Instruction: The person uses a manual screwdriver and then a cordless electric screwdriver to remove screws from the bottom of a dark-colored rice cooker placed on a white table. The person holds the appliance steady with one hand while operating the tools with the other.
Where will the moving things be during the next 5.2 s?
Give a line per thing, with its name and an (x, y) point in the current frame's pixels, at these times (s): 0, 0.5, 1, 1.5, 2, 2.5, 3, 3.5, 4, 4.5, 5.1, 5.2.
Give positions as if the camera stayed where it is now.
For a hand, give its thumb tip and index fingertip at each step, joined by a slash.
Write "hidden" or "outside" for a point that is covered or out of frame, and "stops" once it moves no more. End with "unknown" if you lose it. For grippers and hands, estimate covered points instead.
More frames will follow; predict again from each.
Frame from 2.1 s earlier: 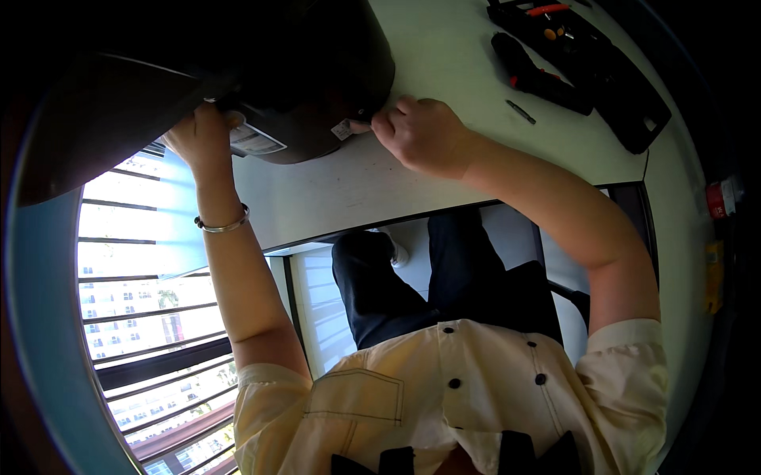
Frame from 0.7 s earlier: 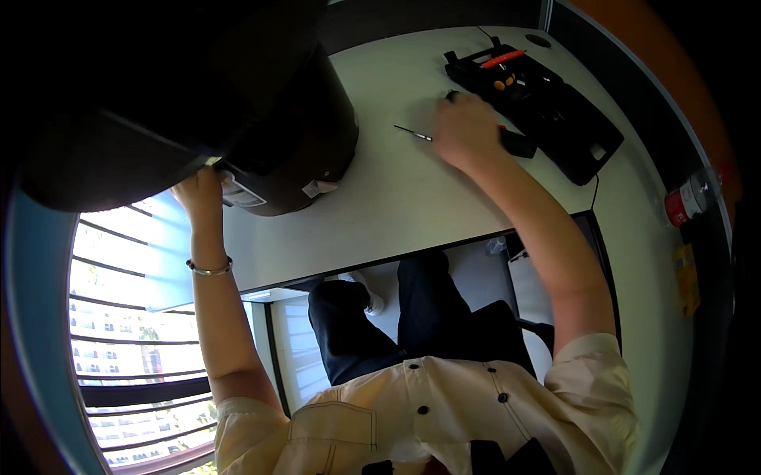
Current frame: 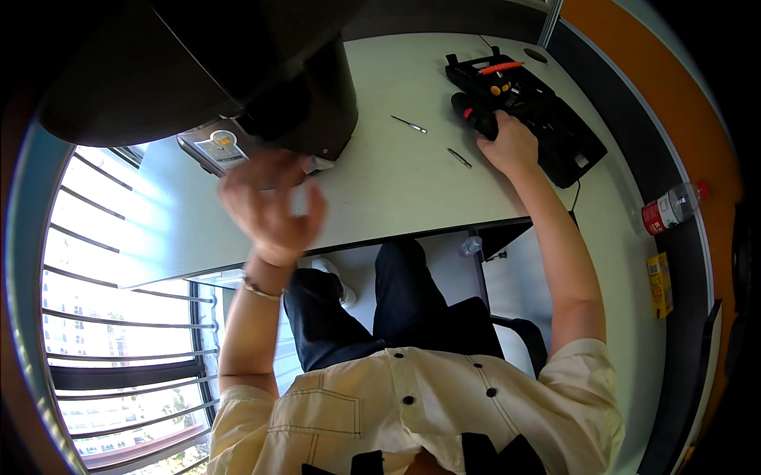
black and red cordless electric screwdriver: (485, 121) (541, 140) (523, 176) (490, 208) (481, 222) (468, 240) (460, 244) (436, 247) (408, 223) (436, 236) (416, 255) (416, 254)
metal screwdriver bit: (459, 158) (467, 163) (429, 156) (419, 178) (407, 202) (389, 224) (380, 222) (357, 222) (357, 170) (368, 181) (368, 196) (371, 208)
left hand: (305, 172)/(299, 156) (443, 170)/(458, 162) (421, 158)/(427, 151) (405, 182)/(411, 173) (392, 205)/(397, 197) (379, 226)/(384, 219) (363, 232)/(367, 225) (328, 218)/(332, 217) (177, 104)/(176, 98) (188, 119)/(185, 117) (199, 116)/(193, 109) (201, 115)/(194, 108)
right hand: (486, 139)/(496, 121) (543, 156)/(531, 143) (545, 213)/(516, 197) (521, 242)/(490, 228) (511, 257)/(480, 240) (494, 273)/(465, 259) (491, 279)/(459, 264) (459, 295)/(437, 278) (411, 275)/(414, 251) (427, 305)/(430, 270) (408, 321)/(412, 280) (412, 326)/(410, 287)

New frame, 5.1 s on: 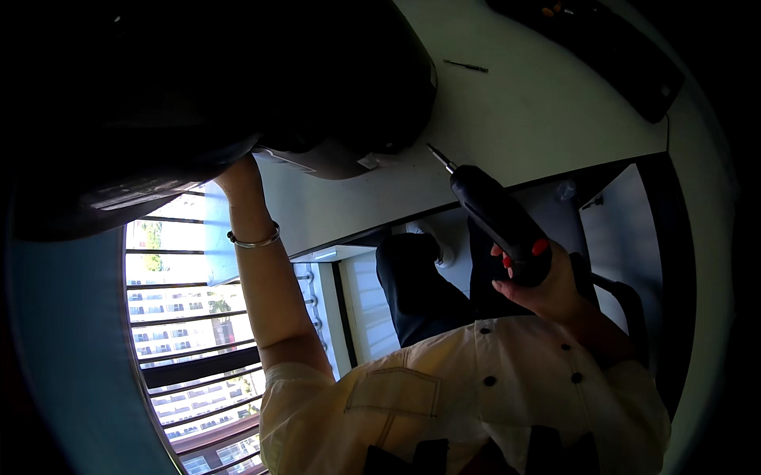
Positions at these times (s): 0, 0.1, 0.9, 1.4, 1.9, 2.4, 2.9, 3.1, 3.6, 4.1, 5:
black and red cordless electric screwdriver: (502, 216) (502, 215) (486, 207) (478, 205) (478, 204) (479, 203) (472, 211) (468, 218) (472, 215) (474, 208) (491, 194)
metal screwdriver bit: (438, 154) (444, 168) (416, 153) (411, 158) (410, 156) (411, 156) (408, 154) (407, 156) (408, 154) (409, 151) (418, 145)
left hand: (235, 119)/(226, 115) (237, 117)/(226, 114) (240, 119)/(227, 123) (231, 119)/(228, 121) (232, 120)/(224, 122) (230, 121)/(225, 125) (233, 118)/(225, 121) (236, 120)/(224, 120) (243, 122)/(228, 121) (251, 124)/(229, 116) (241, 112)/(237, 108)
right hand: (499, 292)/(501, 244) (503, 298)/(499, 253) (492, 268)/(493, 239) (487, 265)/(487, 240) (486, 262)/(489, 236) (485, 260)/(489, 240) (491, 249)/(499, 228) (502, 232)/(507, 217) (514, 227)/(514, 213) (529, 223)/(516, 203) (542, 201)/(527, 180)

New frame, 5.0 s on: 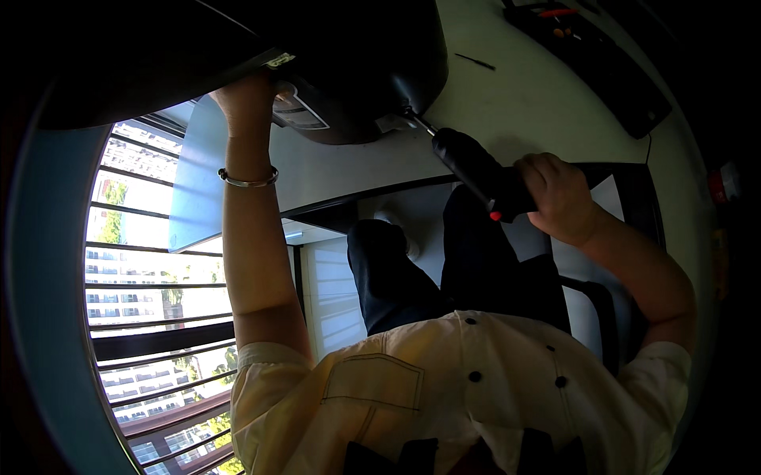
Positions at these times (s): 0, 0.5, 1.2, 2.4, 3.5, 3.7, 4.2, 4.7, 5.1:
black and red cordless electric screwdriver: (483, 176) (492, 169) (492, 163) (483, 179) (499, 156) (496, 160) (474, 176) (477, 171) (464, 177)
left hand: (253, 57)/(251, 52) (254, 50)/(249, 45) (263, 44)/(251, 39) (268, 58)/(254, 40) (262, 40)/(250, 32) (261, 40)/(251, 33) (260, 41)/(252, 38) (253, 49)/(243, 40) (249, 49)/(246, 45)
right hand: (530, 189)/(520, 165) (537, 156)/(532, 146) (536, 168)/(533, 151) (529, 199)/(525, 171) (539, 143)/(534, 132) (537, 158)/(528, 136) (508, 198)/(511, 166) (480, 217)/(481, 200) (467, 215)/(478, 196)

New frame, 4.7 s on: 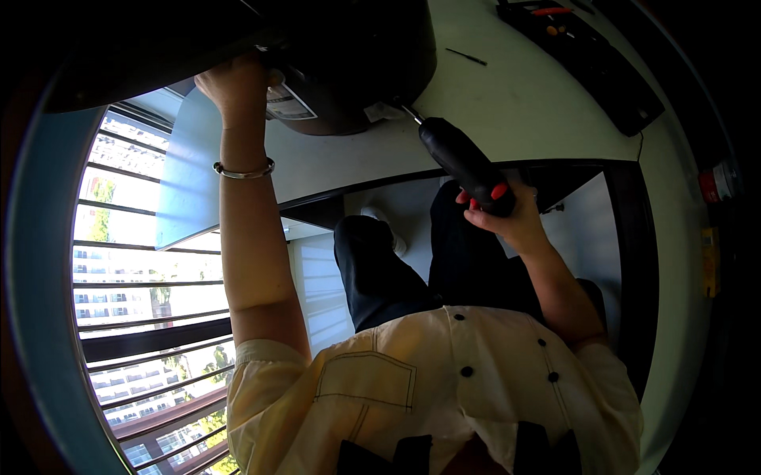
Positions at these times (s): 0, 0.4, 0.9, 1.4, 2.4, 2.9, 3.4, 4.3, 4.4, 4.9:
black and red cordless electric screwdriver: (467, 165) (454, 171) (457, 172) (482, 157) (470, 167) (476, 153) (461, 164) (478, 155) (485, 147) (469, 168)
left hand: (243, 40)/(233, 32) (239, 40)/(236, 36) (245, 42)/(242, 39) (251, 41)/(246, 32) (239, 42)/(237, 30) (241, 48)/(247, 31) (249, 34)/(241, 35) (264, 46)/(246, 31) (269, 44)/(245, 28) (262, 40)/(234, 28)
right hand: (469, 212)/(471, 194) (457, 209)/(468, 191) (491, 191)/(497, 178) (528, 153)/(525, 144) (502, 191)/(506, 157) (480, 209)/(486, 195) (466, 213)/(469, 195) (526, 149)/(520, 137) (528, 136)/(523, 127) (507, 201)/(511, 165)

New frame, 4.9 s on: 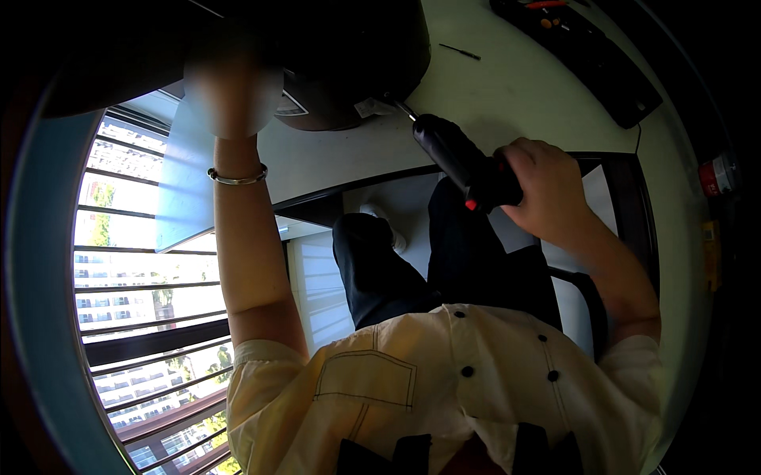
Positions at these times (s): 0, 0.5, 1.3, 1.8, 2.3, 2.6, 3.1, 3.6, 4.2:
black and red cordless electric screwdriver: (464, 164) (465, 164) (462, 154) (447, 167) (478, 143) (480, 138) (475, 159) (464, 154) (457, 170)
left hand: (252, 42)/(224, 31) (240, 37)/(236, 36) (243, 35)/(236, 38) (251, 38)/(240, 39) (248, 41)/(243, 39) (237, 39)/(237, 37) (240, 37)/(239, 32) (240, 36)/(236, 34) (215, 41)/(204, 40)
right hand: (503, 196)/(506, 159) (477, 212)/(482, 186) (466, 207)/(467, 188) (474, 195)/(481, 176) (523, 134)/(517, 123) (526, 128)/(517, 115) (499, 198)/(502, 168) (469, 205)/(475, 193) (459, 227)/(465, 209)

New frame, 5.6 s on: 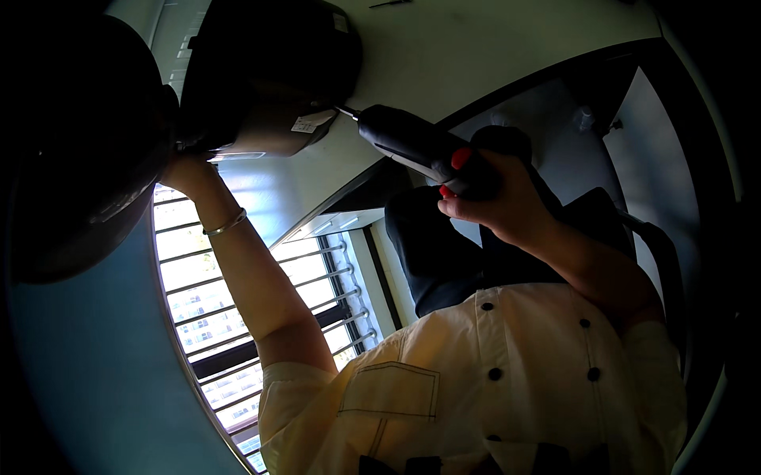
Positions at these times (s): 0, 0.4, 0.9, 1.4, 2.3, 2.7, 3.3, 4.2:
black and red cordless electric screwdriver: (428, 148) (414, 149) (409, 145) (408, 141) (404, 146) (413, 136) (434, 108) (431, 76)
metal screwdriver bit: (345, 110) (333, 113) (327, 116) (328, 113) (330, 109) (335, 107) (346, 91) (339, 86)
left hand: (160, 132)/(157, 121) (155, 138)/(156, 124) (161, 133)/(158, 122) (161, 138)/(164, 126) (208, 117)/(189, 120) (201, 119)/(199, 119) (216, 114)/(205, 108) (204, 115)/(194, 109)
right hand: (445, 210)/(450, 188) (432, 206)/(437, 184) (425, 202)/(430, 184) (426, 200)/(429, 179) (435, 179)/(439, 155) (476, 126)/(457, 108) (501, 109)/(469, 81) (474, 49)/(448, 33)

